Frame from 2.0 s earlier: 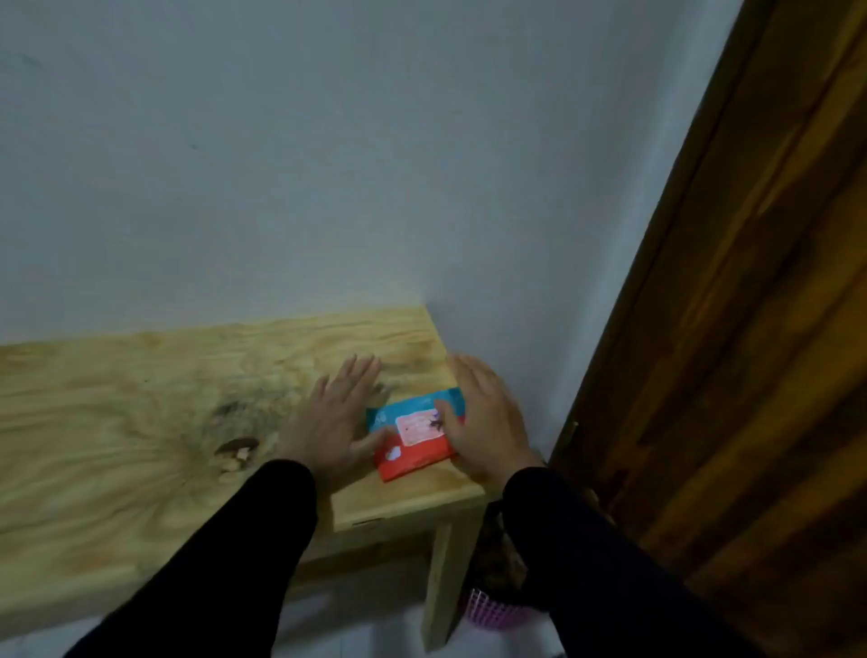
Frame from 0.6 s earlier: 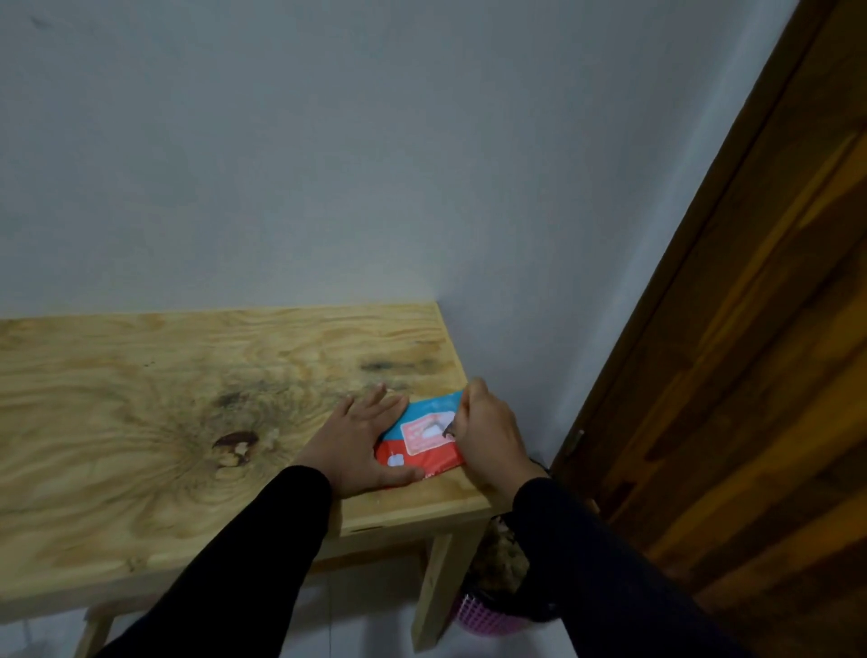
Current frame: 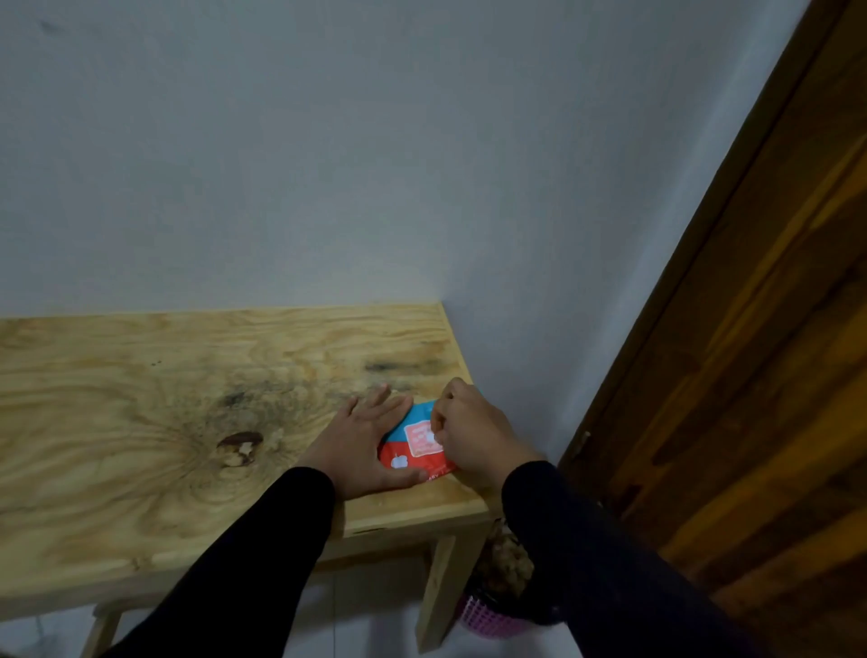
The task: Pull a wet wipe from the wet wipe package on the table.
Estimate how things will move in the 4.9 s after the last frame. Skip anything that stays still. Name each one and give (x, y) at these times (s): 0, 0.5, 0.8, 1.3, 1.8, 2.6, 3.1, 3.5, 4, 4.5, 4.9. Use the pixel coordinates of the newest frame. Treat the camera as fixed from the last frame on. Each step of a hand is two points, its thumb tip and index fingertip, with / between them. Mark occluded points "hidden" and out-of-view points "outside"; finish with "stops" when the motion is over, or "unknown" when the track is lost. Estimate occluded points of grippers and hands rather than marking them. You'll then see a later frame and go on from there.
white wet wipe: hidden hidden hidden hidden hidden hidden hidden hidden hidden (430, 419) (453, 383)
left hand: (428, 474)/(413, 391) (428, 477)/(412, 391) (427, 477)/(413, 391) (427, 471)/(413, 394) (440, 446)/(416, 405) (438, 447)/(430, 397) stops
right hand: (430, 419)/(432, 413) (437, 422)/(431, 421) (441, 416)/(435, 423) (436, 412)/(435, 421) (440, 426)/(431, 420) (437, 420)/(435, 429) (436, 428)/(434, 425) (438, 425)/(438, 429) (437, 426)/(431, 432) (437, 403)/(432, 404) (458, 317)/(452, 320)

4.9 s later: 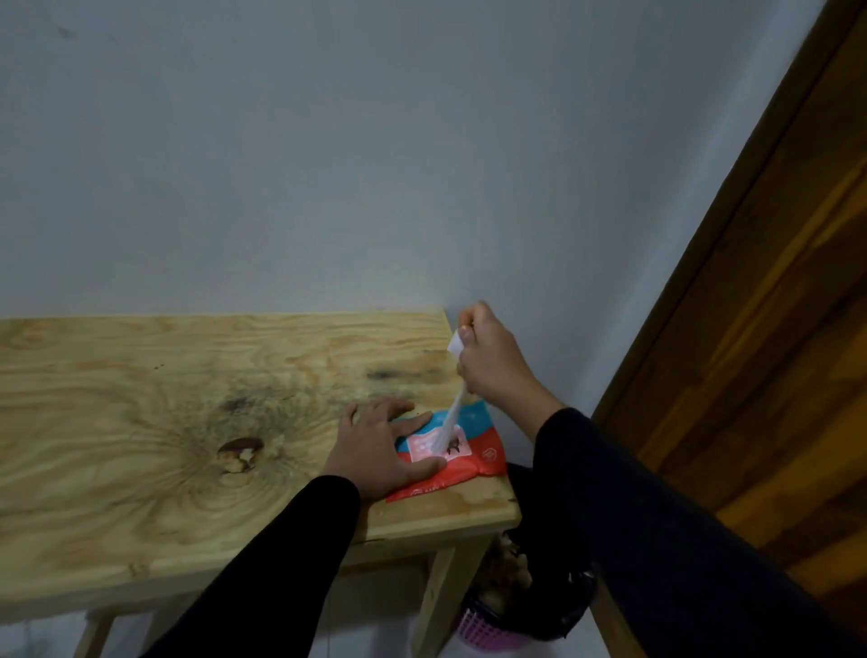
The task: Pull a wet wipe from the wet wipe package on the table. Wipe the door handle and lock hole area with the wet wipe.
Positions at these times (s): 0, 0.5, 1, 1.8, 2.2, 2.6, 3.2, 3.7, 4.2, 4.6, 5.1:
white wet wipe: (457, 393) (472, 324) (471, 395) (512, 389) (641, 388) outside hidden hidden hidden hidden hidden
left hand: (442, 460)/(432, 410) (442, 460)/(431, 411) (448, 473)/(433, 408) (424, 419)/(418, 378) (586, 372)/(569, 345) outside unknown
right hand: (463, 327)/(457, 330) (531, 238)/(524, 235) (420, 434)/(441, 430) (488, 401)/(503, 387) (627, 337)/(643, 327) outside unknown

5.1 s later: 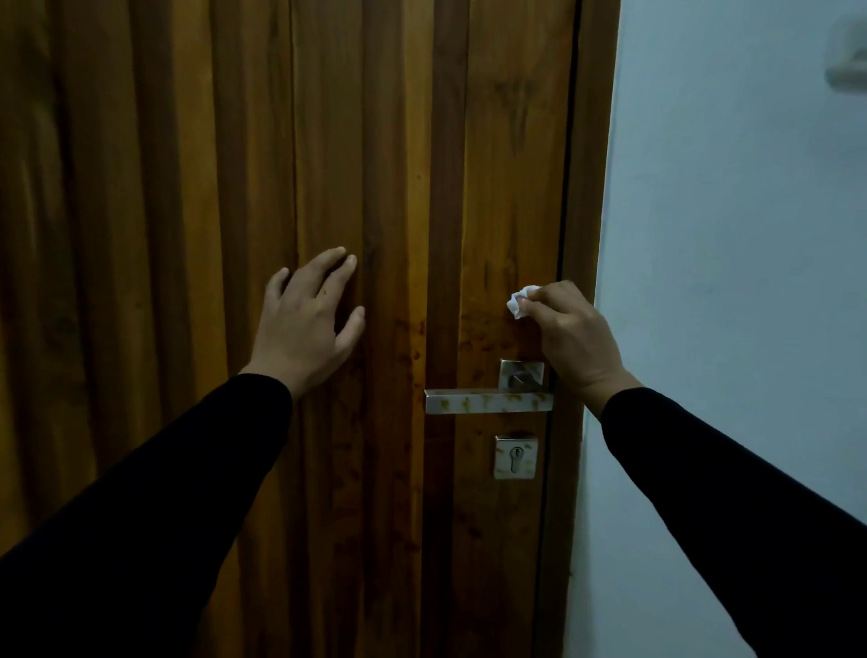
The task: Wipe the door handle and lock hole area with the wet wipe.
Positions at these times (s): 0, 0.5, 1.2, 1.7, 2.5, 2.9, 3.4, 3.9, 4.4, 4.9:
white wet wipe: (522, 301) (531, 355) (497, 315) (521, 355) (458, 334) (486, 354) (546, 360) (462, 372) (483, 382) (494, 365)
right hand: (525, 322)/(522, 303) (556, 379)/(546, 367) (509, 322)/(508, 324) (546, 374)/(534, 365) (475, 330)/(466, 343) (508, 363)/(498, 363) (544, 350)/(532, 354) (457, 367)/(452, 369) (479, 375)/(484, 378) (498, 342)/(490, 359)

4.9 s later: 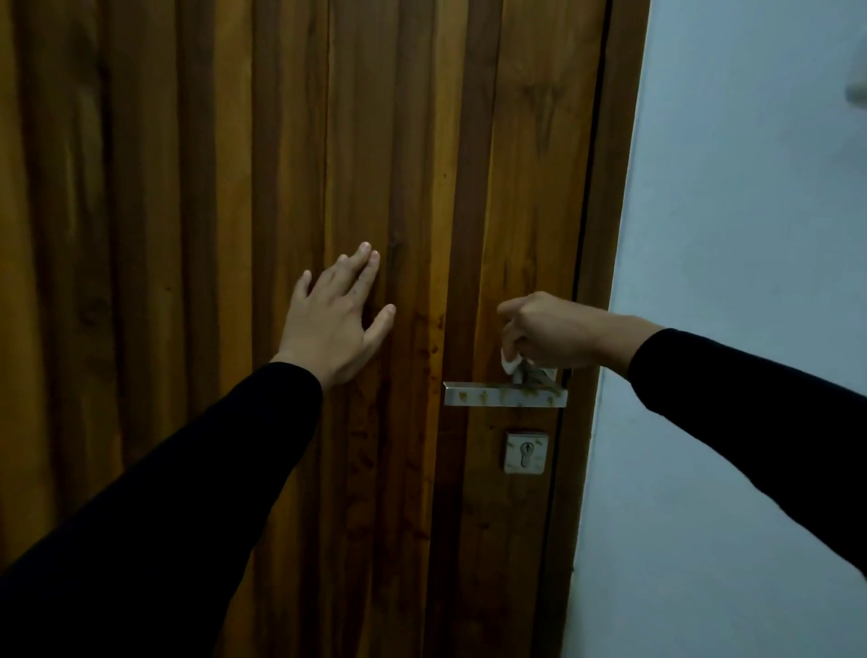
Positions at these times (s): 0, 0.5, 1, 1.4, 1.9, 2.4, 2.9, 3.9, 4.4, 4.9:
white wet wipe: (511, 362) (518, 372) (521, 373) (546, 374) (548, 371) (555, 411) (554, 365) (564, 382) (537, 379) (480, 383)
right hand: (515, 339)/(507, 356) (505, 366)/(505, 369) (529, 360)/(523, 368) (545, 364)/(546, 371) (551, 364)/(552, 370) (551, 387)/(551, 390) (548, 357)/(538, 352) (560, 361)/(545, 363) (540, 372)/(532, 371) (475, 371)/(474, 366)

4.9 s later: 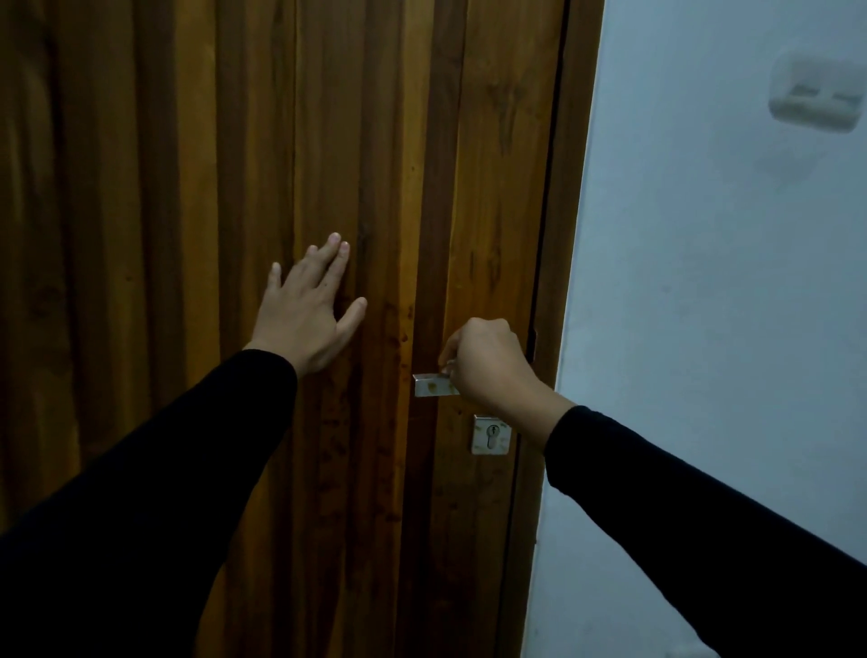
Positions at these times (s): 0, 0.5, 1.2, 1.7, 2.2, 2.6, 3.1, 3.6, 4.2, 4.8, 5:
white wet wipe: (448, 369) (493, 363) (391, 388) (428, 361) (420, 387) (430, 390) hidden hidden (491, 378) (535, 383) (548, 384)
right hand: (444, 358)/(442, 353) (496, 350)/(492, 355) (389, 363)/(388, 354) (427, 344)/(407, 346) (413, 383)/(402, 373) (426, 383)/(417, 389) (472, 380)/(465, 388) (415, 378)/(406, 392) (496, 399)/(491, 392) (554, 401)/(549, 400) (545, 381)/(548, 381)

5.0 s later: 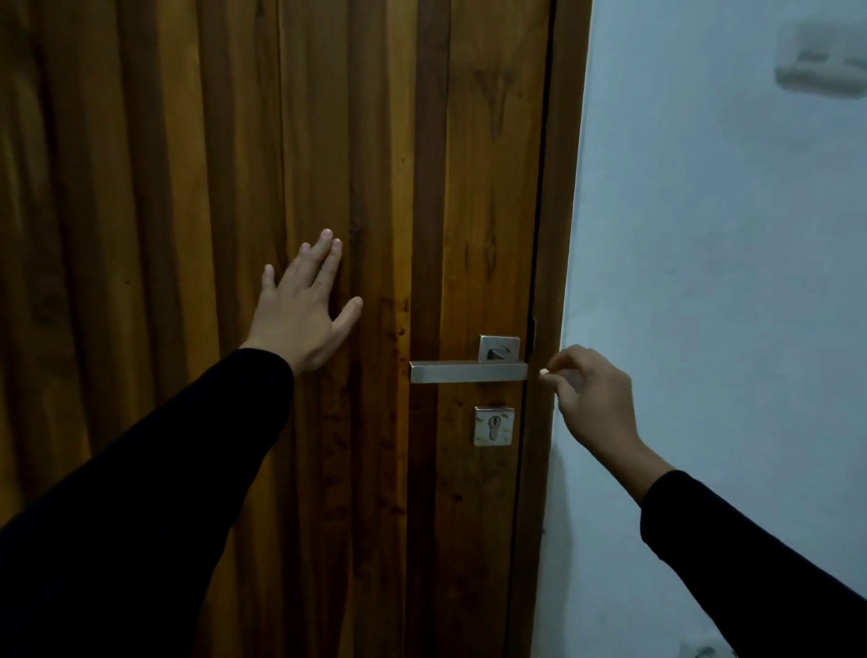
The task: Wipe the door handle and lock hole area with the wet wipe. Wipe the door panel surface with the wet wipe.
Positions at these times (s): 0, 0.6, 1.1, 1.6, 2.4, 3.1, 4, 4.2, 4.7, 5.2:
white wet wipe: (547, 373) (534, 390) (519, 388) (482, 397) (382, 432) (395, 288) (385, 292) (379, 337) (404, 372) (382, 371)
left hand: (361, 293)/(336, 237) (362, 297)/(336, 238) (363, 298)/(335, 236) (367, 300)/(335, 236) (309, 337)/(304, 271) (311, 345)/(285, 286) stops
right hand: (544, 371)/(547, 370) (521, 369)/(523, 362) (523, 372)/(520, 362) (494, 381)/(506, 370) (384, 417)/(378, 405) (406, 280)/(399, 280) (394, 288)/(389, 286) (386, 338)/(380, 338) (396, 354)/(398, 367) (379, 357)/(370, 364)

